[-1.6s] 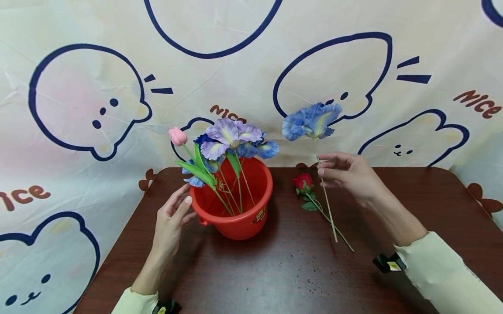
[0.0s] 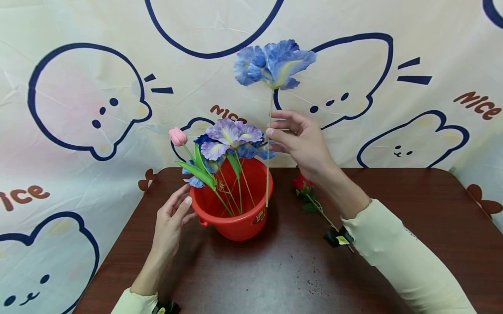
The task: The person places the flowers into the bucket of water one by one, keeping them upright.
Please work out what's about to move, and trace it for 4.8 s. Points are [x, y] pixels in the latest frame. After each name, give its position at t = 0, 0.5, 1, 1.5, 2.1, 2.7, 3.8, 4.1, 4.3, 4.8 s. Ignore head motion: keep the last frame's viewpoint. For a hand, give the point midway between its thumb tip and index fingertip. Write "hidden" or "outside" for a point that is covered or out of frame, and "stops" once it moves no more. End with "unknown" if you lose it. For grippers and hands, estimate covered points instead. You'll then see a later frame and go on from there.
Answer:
blue artificial iris: [274, 70] [239, 72] [207, 103] [206, 117] [209, 131] stops
right hand: [263, 123] [235, 127] [215, 148] [215, 158] [218, 168] [218, 169] [244, 162] [266, 155] [280, 155] [301, 165]

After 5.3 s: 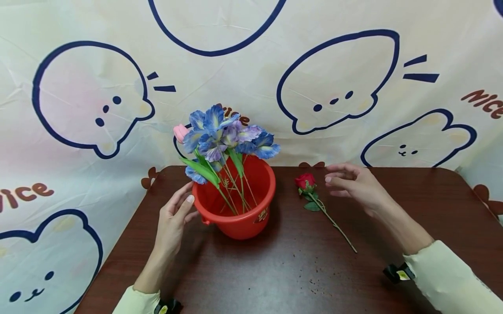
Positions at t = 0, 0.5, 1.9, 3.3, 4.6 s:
red artificial rose: [307, 187] [307, 187] [309, 182] [316, 113] [271, 107]
right hand: [321, 174] [324, 185] [316, 201] [306, 146] [259, 139]

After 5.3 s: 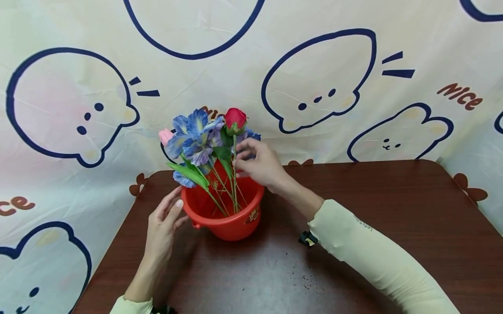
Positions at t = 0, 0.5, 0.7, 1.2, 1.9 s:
red artificial rose: [235, 127] [227, 135] [226, 136] [237, 139] [234, 160]
right hand: [229, 156] [221, 166] [220, 167] [229, 163] [246, 161]

